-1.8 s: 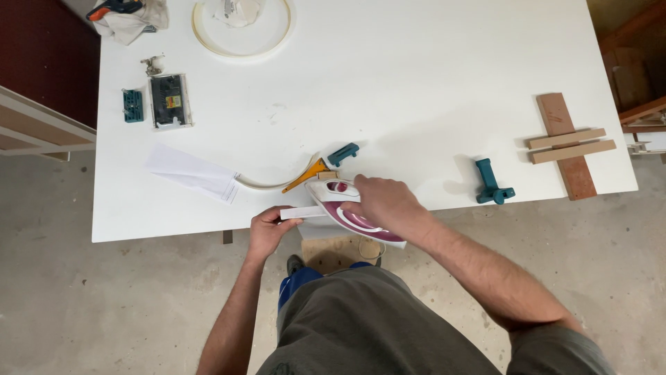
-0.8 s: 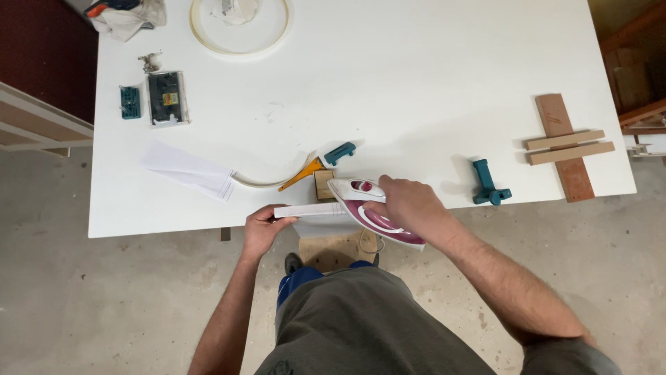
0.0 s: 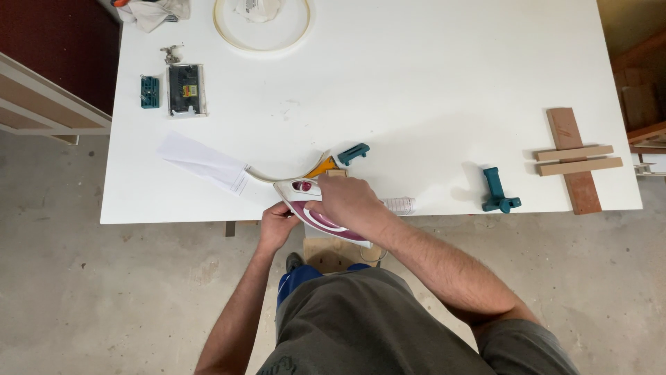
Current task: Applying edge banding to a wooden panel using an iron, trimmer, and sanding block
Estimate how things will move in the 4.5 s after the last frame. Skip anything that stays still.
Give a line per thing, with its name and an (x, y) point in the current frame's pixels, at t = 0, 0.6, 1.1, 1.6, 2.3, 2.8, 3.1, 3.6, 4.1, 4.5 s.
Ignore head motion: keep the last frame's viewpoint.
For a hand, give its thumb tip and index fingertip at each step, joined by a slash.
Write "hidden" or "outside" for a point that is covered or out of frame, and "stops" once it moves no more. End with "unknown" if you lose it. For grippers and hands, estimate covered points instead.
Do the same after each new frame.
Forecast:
white and purple clothes iron: (317, 209) (313, 207) (387, 206) (480, 213) (554, 160) (544, 164) stops
folded printed paper strip: (395, 206) (392, 206) (335, 208) (349, 209) (330, 207) (299, 112) (291, 97) stops
small wooden block: (336, 174) (336, 174) (336, 174) (336, 174) (336, 174) (336, 174) (336, 174) (338, 183) (361, 143) (407, 183)
worn sandpaper piece: hidden hidden hidden hidden hidden hidden hidden (333, 205) (355, 176) (352, 167)
left hand: (308, 214)/(304, 206) (305, 214)/(302, 210) (309, 218)/(303, 207) (309, 220)/(302, 206) (273, 217)/(270, 216) (252, 110)/(246, 113) (263, 122)/(243, 129) (330, 198)/(344, 170) (350, 173)/(357, 123) (344, 215)/(308, 158)
right hand: (311, 202)/(323, 189) (305, 204)/(317, 189) (382, 200)/(396, 190) (474, 208)/(495, 205) (550, 170)/(562, 169) (537, 177)/(549, 175) (531, 191)/(545, 199) (413, 198)/(414, 200) (393, 164)/(398, 141) (394, 199)/(397, 161)

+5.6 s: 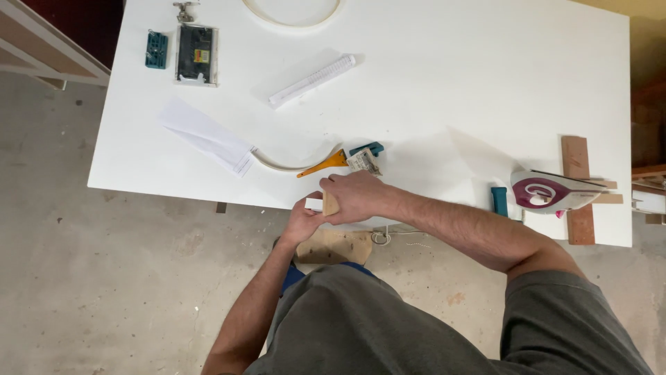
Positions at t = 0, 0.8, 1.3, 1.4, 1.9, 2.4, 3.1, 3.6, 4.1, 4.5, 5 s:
small wooden block: (331, 202) (416, 224) (428, 215) (420, 216) (345, 206) (316, 200) (420, 218) (428, 186) (319, 125) stops
left hand: (337, 216)/(330, 206) (342, 219)/(335, 206) (341, 217)/(333, 206) (341, 217)/(333, 206) (339, 218)/(331, 208) (330, 215)/(322, 198) (342, 218)/(334, 207) (337, 223)/(327, 195) (319, 200)/(324, 197) (313, 202)/(322, 199) (289, 196)/(292, 187)
right hand: (327, 223)/(322, 189) (418, 239)/(415, 210) (427, 234)/(423, 204) (419, 233)/(413, 203) (346, 223)/(338, 188) (313, 221)/(314, 184) (420, 235)/(415, 203) (420, 204)/(434, 185) (318, 138)/(318, 114) (373, 138)/(378, 120) (496, 208)/(499, 208)

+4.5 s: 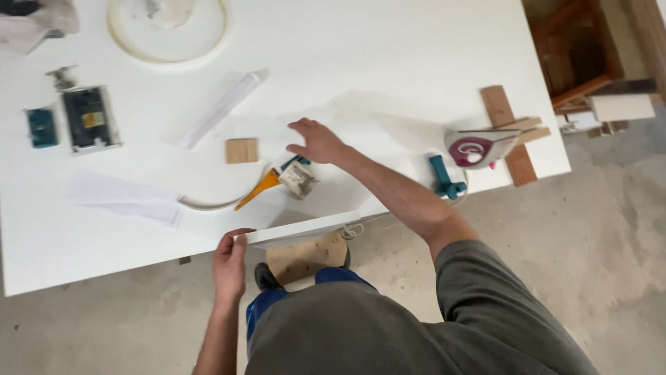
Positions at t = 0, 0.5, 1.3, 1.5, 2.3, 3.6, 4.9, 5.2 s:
teal end cutter with handle: (444, 179) (434, 172) (357, 277) (322, 295) (238, 270) (238, 246) (305, 210) (333, 176)
left hand: (241, 237)/(251, 230) (204, 244)/(207, 233) (351, 295)/(349, 272) (303, 292)/(311, 279) (227, 255)/(242, 245) (229, 215)/(234, 228) (321, 222)/(308, 199) (329, 191)/(320, 171)
right hand: (289, 151)/(290, 130) (436, 175)/(440, 173) (356, 265)/(350, 262) (344, 292)/(353, 296) (255, 272)/(248, 253) (254, 251)/(256, 231) (293, 240)/(300, 217) (343, 242)/(354, 238)

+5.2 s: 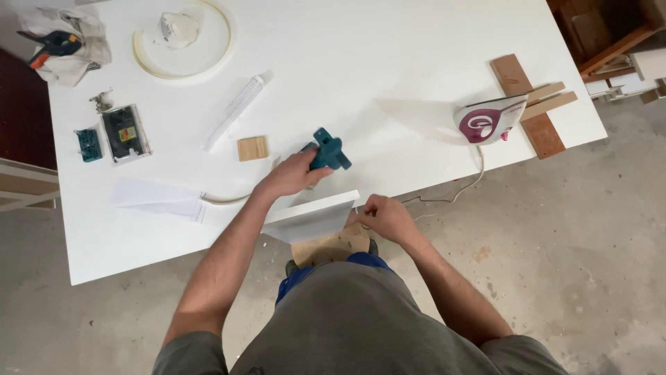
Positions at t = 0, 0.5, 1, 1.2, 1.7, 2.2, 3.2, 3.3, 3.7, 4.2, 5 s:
white wooden panel: (311, 217) (311, 217) (311, 217) (311, 217) (311, 217) (304, 219) (293, 222) (298, 222) (307, 249) (343, 232) (378, 149)
teal end cutter with handle: (327, 152) (347, 179) (351, 195) (353, 196) (353, 196) (395, 189) (105, 264) (110, 244) (116, 218) (112, 222) (112, 222)
left hand: (330, 170)/(322, 154) (353, 192)/(342, 179) (341, 210)/(333, 192) (343, 210)/(335, 196) (343, 210)/(335, 194) (376, 198)/(380, 170) (130, 268)/(118, 273) (132, 250)/(124, 255) (141, 222)/(119, 235) (293, 249)/(284, 246) (428, 145)/(397, 129)
right hand: (351, 221)/(363, 218) (347, 208)/(357, 207) (357, 205)/(358, 202) (376, 173)/(357, 185) (355, 197)/(353, 190) (421, 152)/(401, 157) (306, 227)/(300, 192) (309, 222)/(303, 209) (319, 255)/(315, 245) (374, 232)/(373, 210) (425, 233)/(416, 233)

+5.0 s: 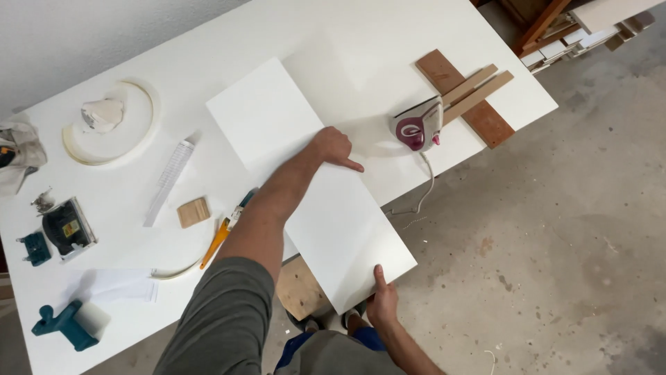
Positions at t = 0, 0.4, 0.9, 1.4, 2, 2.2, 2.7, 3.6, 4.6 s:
white wooden panel: (312, 187) (325, 179) (321, 174) (317, 170) stops
small teal edge trimmer: (248, 198) (248, 198) (248, 198) (248, 198) (251, 181) (290, 235) (320, 310) (340, 294) (448, 254)
left hand: (363, 171)/(331, 160) (373, 160)/(343, 154) (346, 190)/(339, 178) (233, 204)/(232, 204) (247, 190)/(249, 174) (283, 230)/(292, 212) (328, 308)/(333, 308) (365, 211)/(373, 185) (362, 212)/(373, 186)
right hand: (378, 266)/(376, 263) (379, 252)/(377, 257) (377, 250)/(371, 255) (392, 264)/(382, 268) (255, 263)/(256, 268) (301, 266)/(300, 255) (317, 311)/(348, 300) (345, 288)/(355, 284) (460, 255)/(456, 252)

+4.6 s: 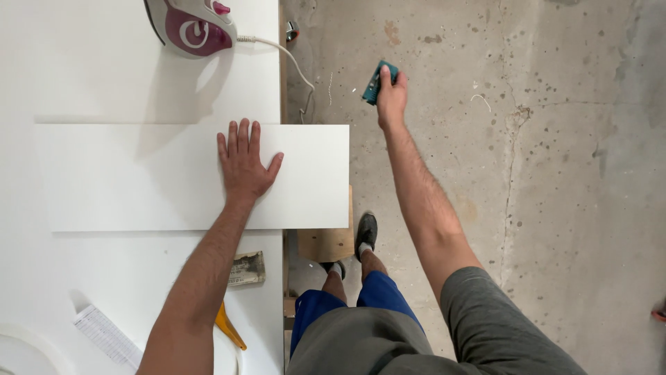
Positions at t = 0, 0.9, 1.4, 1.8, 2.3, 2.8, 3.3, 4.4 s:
small wooden block: hidden hidden (174, 341) (176, 326) (238, 267) (225, 271) (333, 240) (353, 135)
worn sandpaper piece: (247, 269) (247, 269) (247, 269) (243, 253) (248, 245) (231, 253) (334, 223) (348, 131)
small teal edge trimmer: (379, 82) (251, 323) (242, 318) (247, 319) stops
left hand: (280, 154)/(256, 123) (237, 195)/(231, 181) (186, 334)/(161, 314) (197, 314)/(169, 307) (240, 261)/(228, 256) (222, 272)/(219, 264) (248, 189)/(246, 178) (289, 145)/(265, 123)
right hand: (387, 71)/(382, 72) (254, 334)/(247, 311) (239, 327)/(239, 300) (254, 253)/(253, 244) (262, 255)/(257, 246) (232, 278)/(232, 249) (321, 249)/(328, 228) (346, 159)/(349, 142)

